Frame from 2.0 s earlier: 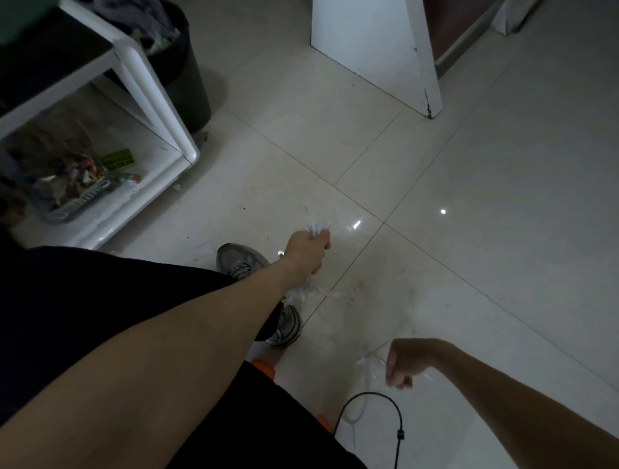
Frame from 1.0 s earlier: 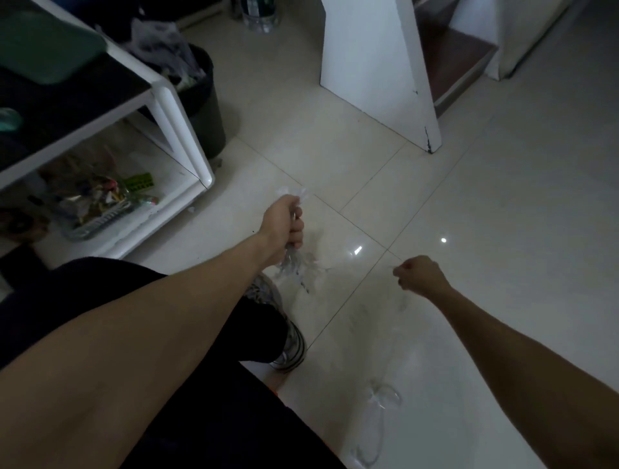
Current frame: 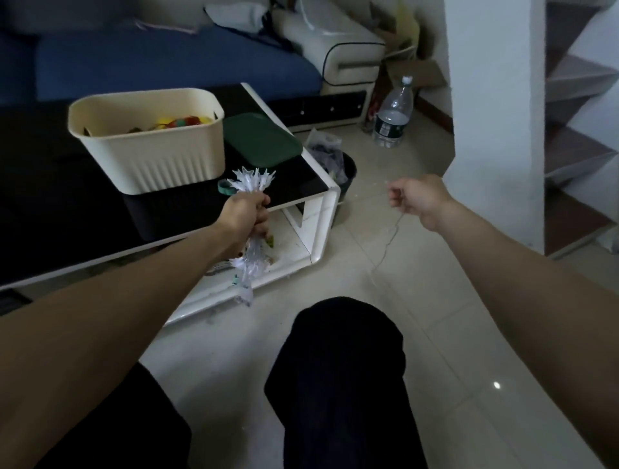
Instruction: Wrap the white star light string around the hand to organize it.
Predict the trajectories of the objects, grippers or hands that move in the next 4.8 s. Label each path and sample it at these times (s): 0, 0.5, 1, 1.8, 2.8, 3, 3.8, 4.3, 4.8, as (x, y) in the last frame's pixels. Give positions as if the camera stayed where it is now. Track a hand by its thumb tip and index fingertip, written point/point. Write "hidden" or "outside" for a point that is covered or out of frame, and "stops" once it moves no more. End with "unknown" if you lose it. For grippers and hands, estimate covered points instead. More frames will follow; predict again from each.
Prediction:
white star light string: (251, 222) (215, 221) (223, 229) (190, 227) (226, 237) (228, 236) (235, 230) (223, 229) (214, 213)
left hand: (262, 199)/(265, 204) (224, 189)/(225, 201) (232, 195)/(235, 203) (198, 195)/(200, 201) (242, 209)/(237, 226) (245, 210)/(246, 223) (251, 204)/(247, 227) (225, 197)/(234, 218) (202, 179)/(227, 184)
right hand: (388, 186)/(388, 190) (329, 221)/(333, 225) (235, 275)/(240, 269) (288, 238)/(297, 241) (271, 258)/(244, 226) (249, 210)/(247, 214) (247, 193)/(256, 217) (233, 223)/(218, 199) (275, 191)/(278, 181)

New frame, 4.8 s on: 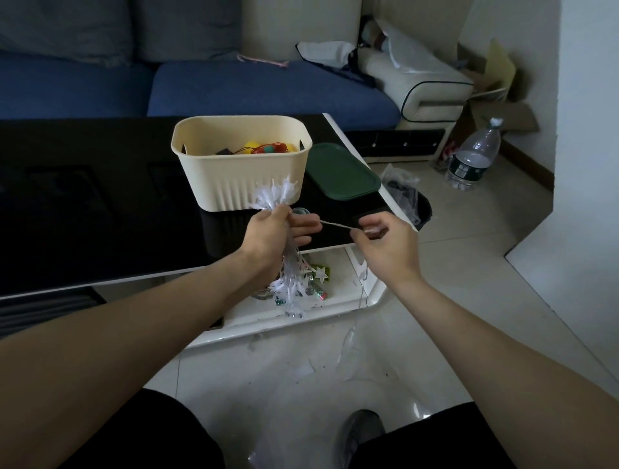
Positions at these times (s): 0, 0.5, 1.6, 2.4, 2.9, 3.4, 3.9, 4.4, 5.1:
white star light string: (287, 245) (268, 243) (305, 284) (280, 245) (295, 251) (281, 252) (276, 229) (260, 241) (298, 258)
left hand: (283, 209)/(307, 218) (260, 204)/(268, 211) (327, 256)/(332, 277) (292, 214)/(294, 222) (307, 221)/(307, 241) (290, 213)/(297, 231) (267, 189)/(277, 195) (253, 196)/(256, 204) (303, 216)/(316, 231)
right hand: (354, 231)/(360, 220) (357, 295)/(359, 294) (319, 281)/(332, 266) (335, 245)/(332, 258) (309, 221)/(303, 229) (298, 229)/(291, 212) (324, 235)/(324, 225) (341, 276)/(352, 283) (320, 250)/(313, 265)

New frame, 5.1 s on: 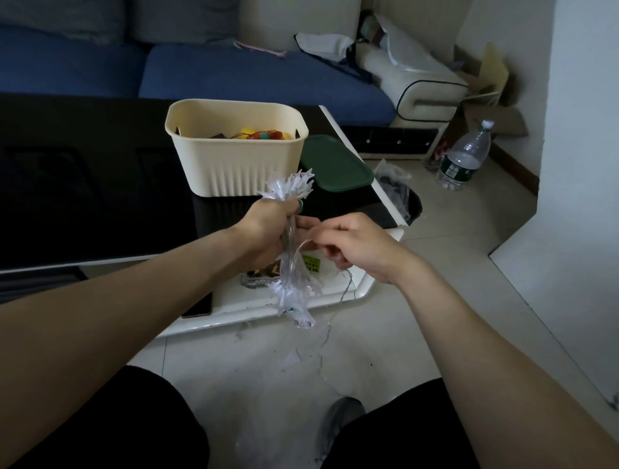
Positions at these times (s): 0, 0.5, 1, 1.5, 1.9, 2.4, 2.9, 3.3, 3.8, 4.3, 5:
white star light string: (290, 244) (284, 253) (277, 246) (276, 238) (273, 236) (280, 249) (285, 253) (288, 251) (269, 227) (242, 209) (287, 257)
left hand: (297, 202)/(309, 218) (309, 223)/(313, 241) (296, 206)/(295, 223) (293, 200)/(292, 215) (286, 201)/(300, 219) (299, 223)/(303, 234) (315, 216)/(311, 235) (302, 216)/(319, 227) (272, 188)/(276, 197) (233, 161)/(236, 171) (309, 228)/(311, 248)
right hand: (313, 236)/(305, 251) (297, 243)/(316, 233) (316, 230)/(320, 226) (325, 221)/(309, 239) (310, 221)/(317, 238) (298, 229)/(317, 235) (316, 212)/(314, 214) (306, 210)/(298, 205) (302, 234)/(302, 229) (326, 267)/(334, 268) (294, 252)/(305, 258)

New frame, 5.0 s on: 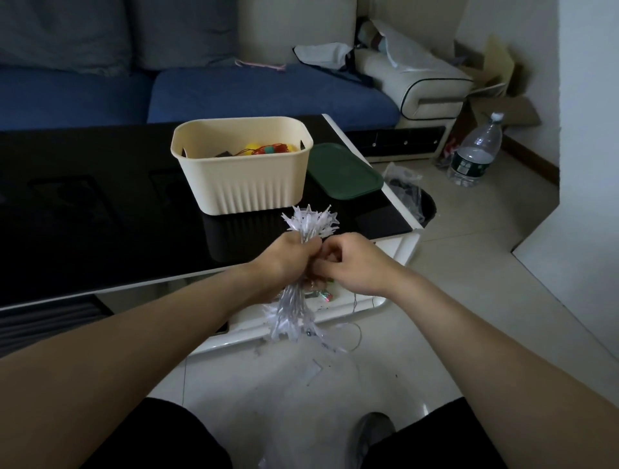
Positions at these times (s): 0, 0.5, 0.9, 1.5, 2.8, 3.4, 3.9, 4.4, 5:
white star light string: (300, 273) (273, 254) (289, 267) (294, 265) (294, 266) (286, 277) (295, 275) (294, 268) (276, 242)
left hand: (321, 240)/(324, 262) (294, 220)/(288, 232) (309, 234)/(311, 243) (307, 222)/(315, 242) (297, 230)/(305, 239) (306, 244)/(304, 256) (311, 238)/(317, 257) (305, 225)/(311, 251) (262, 198)/(279, 209)
right hand: (307, 267)/(319, 272) (336, 291)/(342, 287) (324, 226)/(318, 230) (314, 235)/(301, 216) (314, 276)/(304, 278) (330, 271)/(331, 265) (322, 235)/(331, 218) (310, 235)/(302, 221) (298, 255)/(294, 253)

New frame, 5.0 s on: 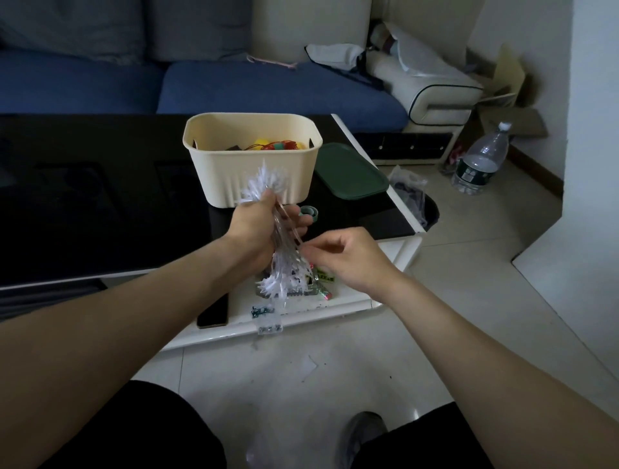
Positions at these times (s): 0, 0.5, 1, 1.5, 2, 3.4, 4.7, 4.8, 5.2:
white star light string: (281, 237) (291, 238) (290, 247) (282, 250) (260, 245) (258, 259) (283, 257) (284, 259) (277, 265)
green velcro strap: (309, 214) (309, 214) (309, 214) (309, 214) (303, 210) (298, 236) (324, 260) (321, 271) (331, 257)
left hand: (270, 192)/(286, 204) (287, 188)/(303, 206) (278, 200)/(295, 212) (276, 204)/(303, 228) (254, 206)/(267, 223) (294, 212)/(280, 234) (328, 249)/(317, 252) (325, 255)/(319, 257) (312, 246)/(300, 264)
right hand: (302, 251)/(298, 248) (282, 227)/(277, 246) (283, 211)/(273, 247) (276, 208)/(278, 236) (285, 220)/(286, 223) (297, 214)/(291, 232) (311, 264)/(309, 255) (310, 276)/(307, 267) (320, 255)/(324, 260)

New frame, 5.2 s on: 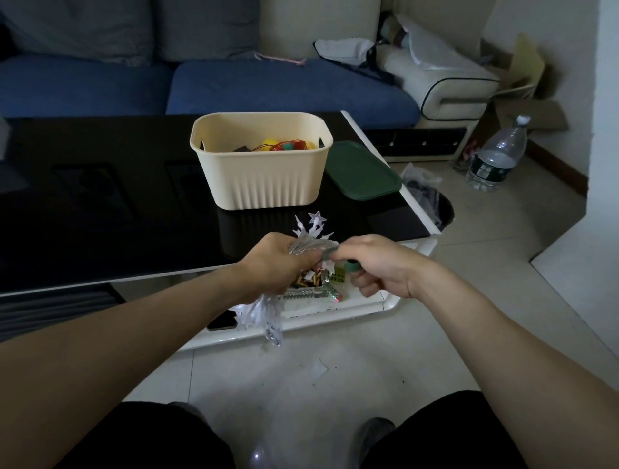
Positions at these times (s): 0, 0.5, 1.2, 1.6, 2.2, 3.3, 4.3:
white star light string: (286, 271) (278, 265) (274, 264) (276, 262) (269, 265) (266, 270) (271, 258)
green velcro strap: (342, 262) (321, 244) (306, 249) (296, 253) hidden (298, 264) (310, 261)
left hand: (323, 251)/(310, 270) (297, 229)/(295, 251) (284, 223)/(296, 248) (290, 223)/(301, 236) (308, 240)/(296, 249) (297, 266)/(297, 280) (292, 234)/(281, 252)
right hand: (331, 260)/(335, 265) (303, 237)/(316, 268) (285, 248)/(283, 262) (279, 263)/(276, 258) (269, 268)/(269, 254) (278, 254)/(276, 268) (297, 248)/(293, 256)

